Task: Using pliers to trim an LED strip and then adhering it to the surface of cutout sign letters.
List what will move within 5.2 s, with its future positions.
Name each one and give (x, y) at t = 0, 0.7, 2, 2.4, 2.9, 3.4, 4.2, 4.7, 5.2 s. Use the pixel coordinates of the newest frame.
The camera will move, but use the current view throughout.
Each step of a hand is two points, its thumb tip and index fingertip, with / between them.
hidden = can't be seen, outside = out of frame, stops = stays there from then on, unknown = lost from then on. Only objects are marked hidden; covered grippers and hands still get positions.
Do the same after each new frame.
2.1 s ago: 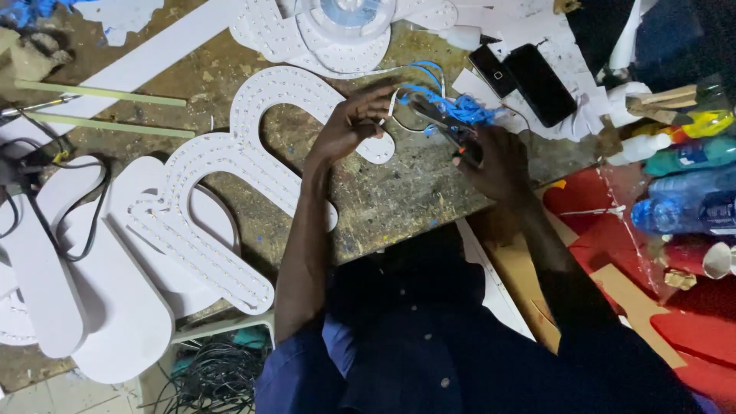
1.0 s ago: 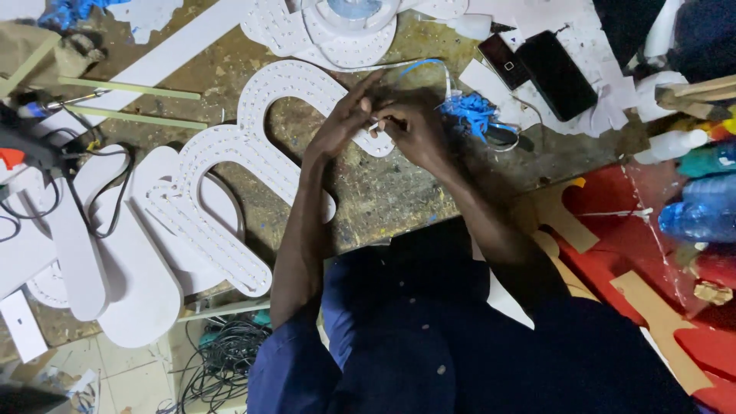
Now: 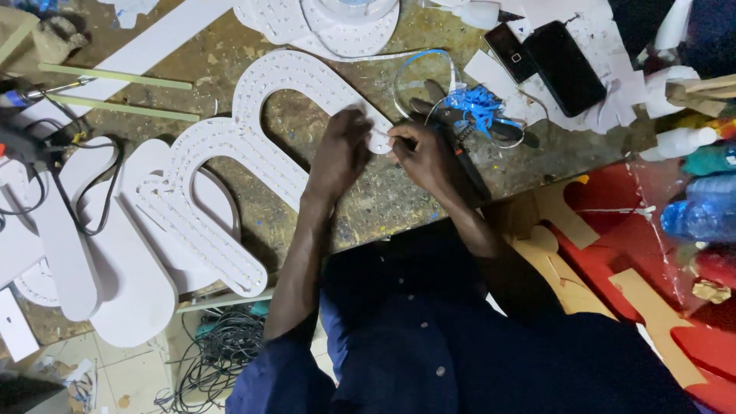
white letter m with LEDs: (244, 146) (244, 146) (244, 146) (244, 146) (244, 146) (251, 136) (259, 116) (295, 101) (312, 135)
left hand: (369, 141)/(374, 127) (376, 152)/(380, 131) (374, 150)/(382, 133) (376, 155)/(387, 136) (374, 164)/(384, 143) (329, 175)/(301, 144) (276, 135)/(275, 152) (314, 86)/(312, 125) (327, 121)/(307, 142)
right hand: (395, 141)/(388, 135) (395, 132)/(386, 125) (390, 137)/(384, 133) (390, 131)/(387, 131) (389, 134)/(379, 119) (372, 154)/(359, 114) (375, 138)/(410, 79) (402, 135)/(411, 106) (388, 79)/(412, 61)

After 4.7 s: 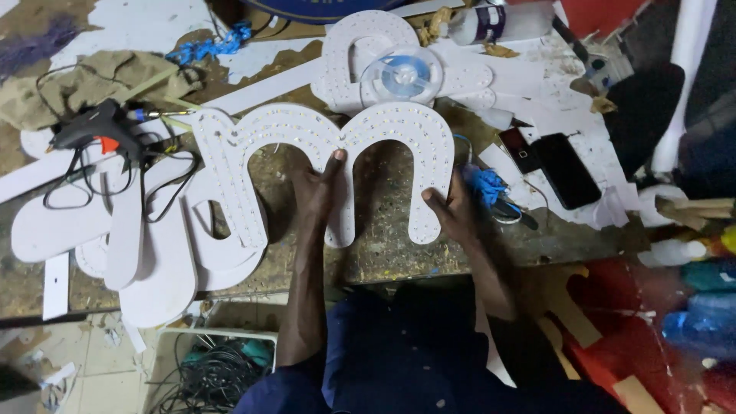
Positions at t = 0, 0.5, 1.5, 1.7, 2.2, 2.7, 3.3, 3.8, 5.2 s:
white letter m with LEDs: (333, 155) (341, 180) (314, 161) (373, 108) (414, 37) (402, 53) (371, 69) stops
plastic LED strip reel: (401, 78) (401, 78) (401, 78) (400, 80) (396, 84) (358, 137) (359, 161) (308, 156) (510, 103)
long white LED strip: (420, 136) (420, 136) (420, 136) (420, 136) (420, 136) (420, 136) (420, 136) (420, 136) (279, 87)
left hand: (350, 143)/(343, 173) (353, 169)/(335, 184) (315, 136)/(318, 143) (330, 123)/(349, 120) (424, 127)/(395, 95) (386, 176)/(366, 161) (364, 201)/(358, 189) (318, 198)/(265, 158) (118, 48)/(126, 69)
right hand: (413, 196)/(425, 176) (406, 148)/(429, 140) (420, 182)/(412, 187) (468, 164)/(448, 169) (499, 103)/(489, 102) (495, 106)/(470, 108) (380, 151)/(383, 126) (356, 149)/(359, 126) (510, 134)/(535, 113)

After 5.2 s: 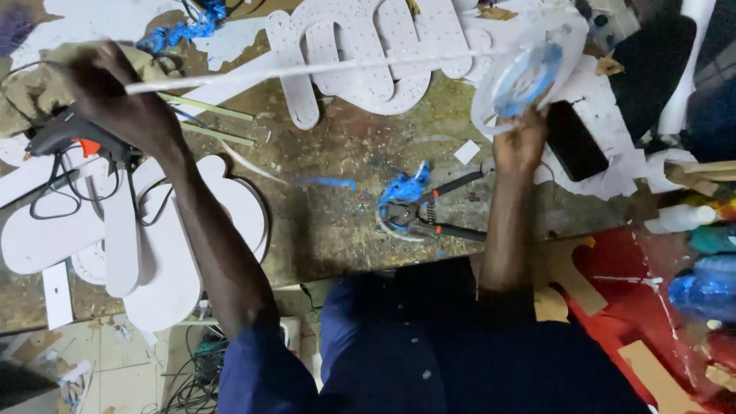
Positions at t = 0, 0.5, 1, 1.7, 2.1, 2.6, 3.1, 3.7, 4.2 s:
plastic LED strip reel: (529, 75) (408, 142) stops
wad of blue backing tape: (403, 191) (403, 191) (403, 191) (403, 191) (403, 191) (403, 191) (403, 191) (337, 199) (239, 322)
long white LED strip: (276, 72) (272, 155) (336, 142) (338, 152) (334, 160) (346, 177) (370, 201) (392, 193) (383, 202)
left hand: (101, 45)/(111, 68) (271, 137)/(265, 155) (255, 171)/(252, 184) (285, 167)/(282, 185) (303, 170)/(307, 179) (341, 180)/(347, 181) (279, 146)/(281, 142) (344, 212)/(345, 193) (247, 350)/(239, 304)
right hand: (522, 106)/(547, 82) (436, 127)/(457, 89) (482, 108)/(478, 107) (439, 133)/(425, 137) (479, 149)/(489, 111) (349, 179)/(343, 180) (360, 200)/(361, 203) (381, 170)/(371, 163) (370, 180)/(358, 175)

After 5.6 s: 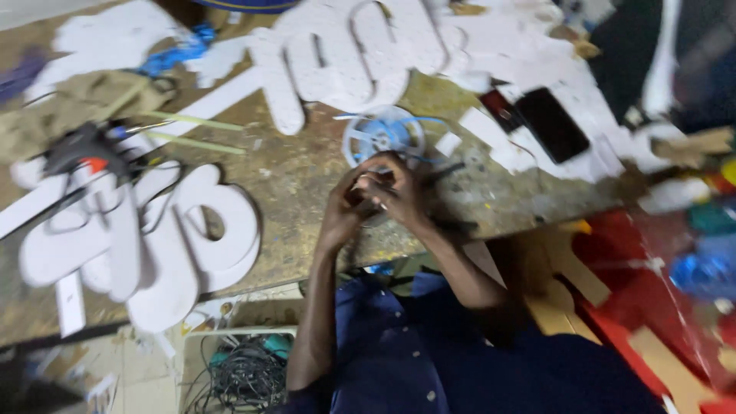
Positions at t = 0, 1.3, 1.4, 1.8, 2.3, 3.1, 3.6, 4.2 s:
pliers with black and orange handles: (431, 198) (413, 207) (413, 211) (484, 159) stops
plastic LED strip reel: (383, 140) (365, 145) (352, 151) (302, 177) (310, 174) stops
long white LED strip: (368, 182) (398, 172) (398, 172) (398, 172) (314, 192) (297, 224) (336, 195) (319, 235)
left hand: (381, 200)/(374, 163) (381, 175)/(380, 168) (369, 179)/(366, 169) (309, 189)/(312, 189) (332, 197)/(320, 196) (292, 218)/(289, 207) (254, 204)/(241, 198) (172, 246)/(139, 239)
right hand: (359, 179)/(364, 165) (417, 224)/(418, 185) (419, 225)/(421, 187) (472, 182)/(498, 152) (333, 187)/(324, 182) (308, 209)/(313, 210) (462, 99)/(462, 79) (301, 225)/(298, 233)

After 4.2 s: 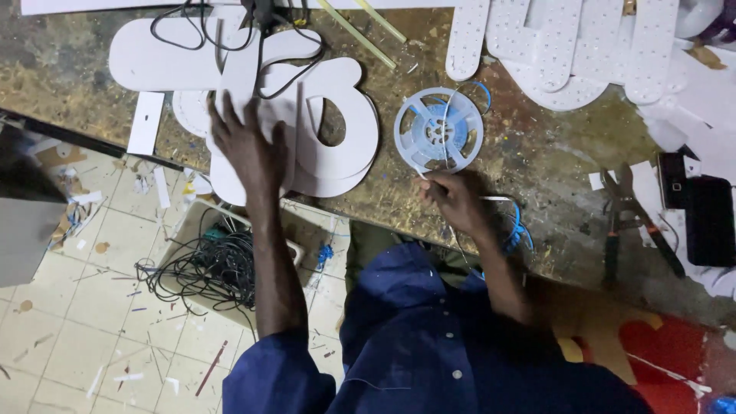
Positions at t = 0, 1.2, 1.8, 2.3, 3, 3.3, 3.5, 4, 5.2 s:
plastic LED strip reel: (438, 131) (438, 131) (569, 157) (579, 150) stops
white letter r: (239, 80) (405, 112) (439, 115) (434, 125) (473, 127) (487, 128) (480, 130) (483, 127) (466, 126)
long white LED strip: (443, 201) (527, 141) (533, 173) (533, 173) (627, 195) (577, 225) (524, 176) (506, 182) (464, 177)
left hand: (283, 126)/(257, 101) (392, 158)/(396, 147) (411, 155)/(415, 144) (455, 183)/(417, 135) (453, 146)/(432, 103) (435, 143)/(446, 117) (416, 157)/(429, 136) (445, 147)/(431, 110) (446, 161)/(447, 128)
right hand: (426, 180)/(416, 185) (476, 175)/(474, 175) (595, 198)/(591, 194) (559, 198)/(551, 187) (661, 169)/(651, 153) (572, 207)/(557, 186) (516, 181)/(501, 178) (497, 183)/(475, 182) (461, 183)/(459, 175)

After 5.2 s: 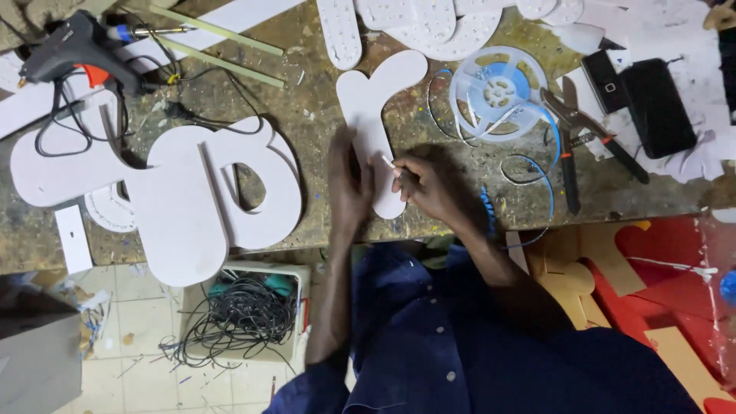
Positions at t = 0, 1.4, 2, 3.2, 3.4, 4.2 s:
white letter r: (369, 121) (363, 136) (352, 127) (343, 121) (344, 120) (344, 114)
long white LED strip: (393, 168) (406, 164) (382, 148) (345, 196) (345, 195) (342, 182)
left hand: (366, 161)/(352, 130) (384, 181)/(371, 167) (384, 205)/(349, 174) (359, 212)/(350, 199) stops
right hand: (394, 174)/(391, 165) (407, 167)/(405, 161) (388, 146)/(377, 133) (353, 191)/(352, 185) (350, 190)/(352, 186) (345, 182)/(349, 167)

